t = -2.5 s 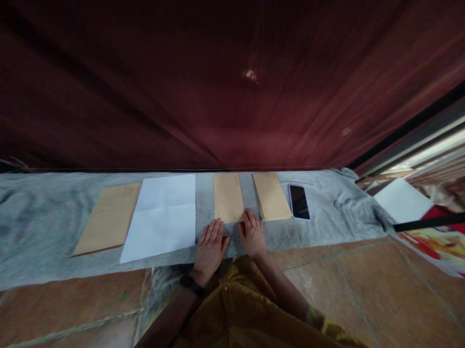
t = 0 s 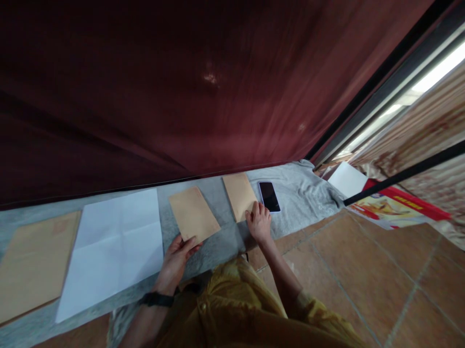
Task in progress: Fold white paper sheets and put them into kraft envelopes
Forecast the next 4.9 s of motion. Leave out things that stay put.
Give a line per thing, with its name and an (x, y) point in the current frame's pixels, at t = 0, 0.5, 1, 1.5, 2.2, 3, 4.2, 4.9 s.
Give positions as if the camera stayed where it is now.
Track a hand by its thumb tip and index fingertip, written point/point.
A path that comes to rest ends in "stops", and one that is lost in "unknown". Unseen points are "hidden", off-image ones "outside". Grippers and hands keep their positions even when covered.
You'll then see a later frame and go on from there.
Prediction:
kraft envelope: (194, 216) (211, 200) (238, 192) (242, 196) stops
white paper sheet: (115, 247) (115, 247) (115, 247) (115, 247) (115, 247) (109, 248) (104, 249) (105, 244)
left hand: (199, 239)/(196, 234) (215, 226)/(210, 218) (242, 215)/(239, 212) (242, 215)/(236, 207) (180, 242)/(175, 229) (103, 304)/(81, 297) (129, 286)/(119, 269) (130, 284)/(122, 265)
right hand: (248, 213)/(255, 203) (247, 212)/(242, 207) (259, 207)/(255, 203) (263, 208)/(258, 204) (228, 230)/(223, 228) (167, 250)/(159, 246) (149, 250)/(160, 256) (151, 253)/(148, 254)

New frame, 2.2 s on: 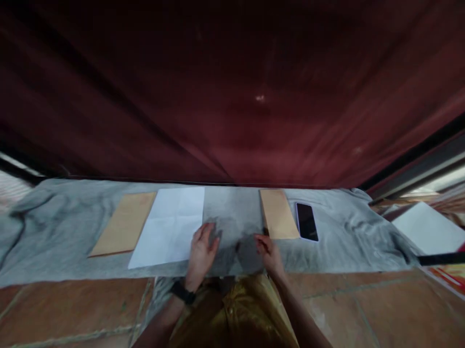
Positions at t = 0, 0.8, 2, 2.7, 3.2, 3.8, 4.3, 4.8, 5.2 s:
white paper sheet: (172, 222) (169, 224) (167, 224) (169, 220) (167, 228) (200, 246) (210, 238) (217, 185) (223, 231)
left hand: (215, 238)/(213, 225) (154, 266)/(143, 255) (172, 260)/(169, 243) (174, 258)/(171, 241) (150, 249)/(153, 232) (208, 276)/(225, 260) (225, 285)/(237, 269) (188, 222)/(182, 205) (197, 233)/(190, 218)
right hand: (258, 241)/(252, 237) (202, 241)/(197, 235) (192, 236)/(198, 244) (193, 239)/(190, 239) (187, 243)/(192, 247) (241, 217)/(235, 224) (234, 211)/(234, 209) (247, 203)/(249, 201) (245, 233)/(248, 235)

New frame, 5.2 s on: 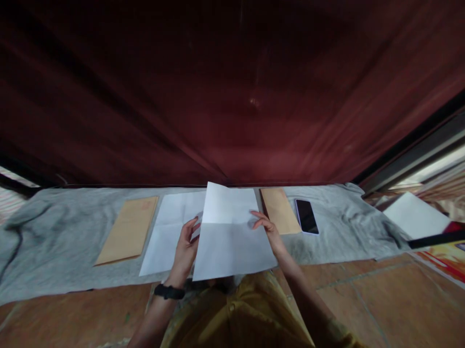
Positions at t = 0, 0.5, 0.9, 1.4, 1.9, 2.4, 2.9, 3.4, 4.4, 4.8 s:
white paper sheet: (232, 228) (242, 240) (240, 241) (239, 242) (240, 240) (238, 221) (235, 238) (232, 222) stops
left hand: (206, 233)/(197, 219) (209, 244)/(213, 232) (205, 244)/(208, 239) (206, 258)/(217, 242) (204, 270)/(221, 253) (202, 242)/(218, 228) (200, 271)/(222, 257) (213, 235)/(214, 235) (216, 221)/(214, 228) (214, 217)/(210, 222)
right hand: (252, 230)/(255, 231) (260, 241)/(260, 241) (260, 240)/(259, 240) (261, 249)/(257, 234) (258, 259)/(255, 247) (262, 230)/(257, 221) (256, 258)/(251, 243) (253, 232)/(251, 230) unknown

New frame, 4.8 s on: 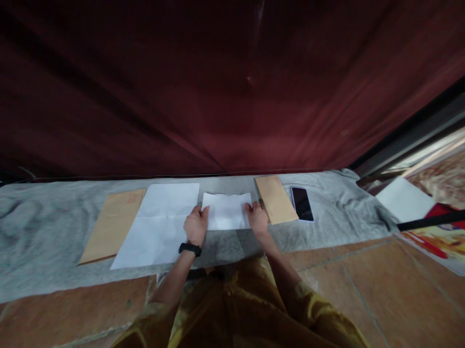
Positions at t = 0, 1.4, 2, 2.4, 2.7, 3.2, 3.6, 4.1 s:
left hand: (207, 209)/(203, 214) (208, 207)/(200, 210) (208, 208)/(201, 210) (208, 208)/(201, 211) (208, 208)/(201, 211) (207, 208)/(199, 209) (224, 222)/(225, 211) (229, 231)/(221, 216)
right hand: (247, 206)/(252, 209) (250, 207)/(254, 208) (250, 207)/(254, 207) (251, 208)/(253, 204) (231, 214)/(232, 204) stops

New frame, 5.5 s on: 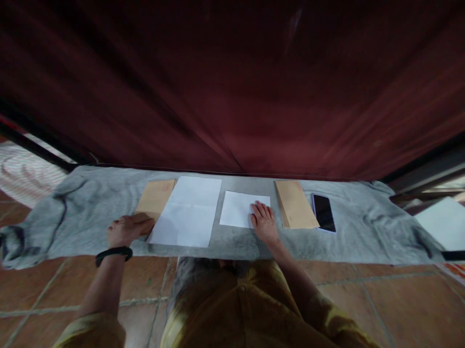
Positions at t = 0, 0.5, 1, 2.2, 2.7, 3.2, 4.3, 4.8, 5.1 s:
kraft envelopes with red print: (153, 204) (160, 211) (167, 220) stops
right hand: (253, 216)/(252, 206) (252, 216)/(252, 206) (253, 216)/(252, 206) (265, 215)/(267, 204) (266, 210)/(267, 199) (247, 216)/(246, 206) (246, 203)/(246, 195) (253, 205)/(254, 196) (255, 206)/(256, 197)

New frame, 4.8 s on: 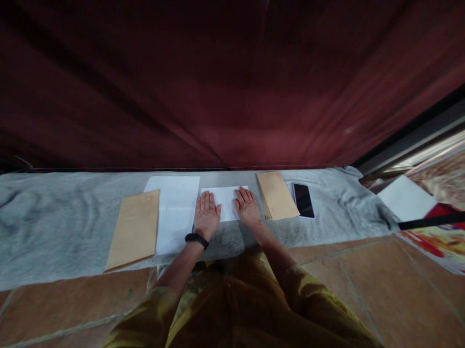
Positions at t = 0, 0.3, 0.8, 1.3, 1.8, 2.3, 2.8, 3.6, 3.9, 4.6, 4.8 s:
white paper sheet: (226, 204) (226, 204) (225, 204) (226, 204) (221, 208) (220, 212) (223, 209) (229, 208) (228, 211) (227, 205) (229, 203)
left hand: (219, 206)/(211, 194) (216, 208)/(209, 196) (209, 216)/(206, 203) (208, 210)/(199, 201) (212, 229)/(204, 231) (229, 236)/(223, 241) (205, 234)/(196, 224) (208, 232)/(219, 226) (209, 234)/(224, 221) (215, 222)/(215, 220) (215, 213)/(210, 219)
right hand: (236, 201)/(235, 191) (238, 202)/(238, 192) (241, 207)/(240, 197) (227, 229)/(223, 217) (229, 229)/(222, 218) (237, 224)/(225, 217) (242, 223)/(230, 216) (242, 223)/(235, 219) (247, 232)/(234, 225) (244, 219)/(242, 222) (244, 214)/(243, 217)

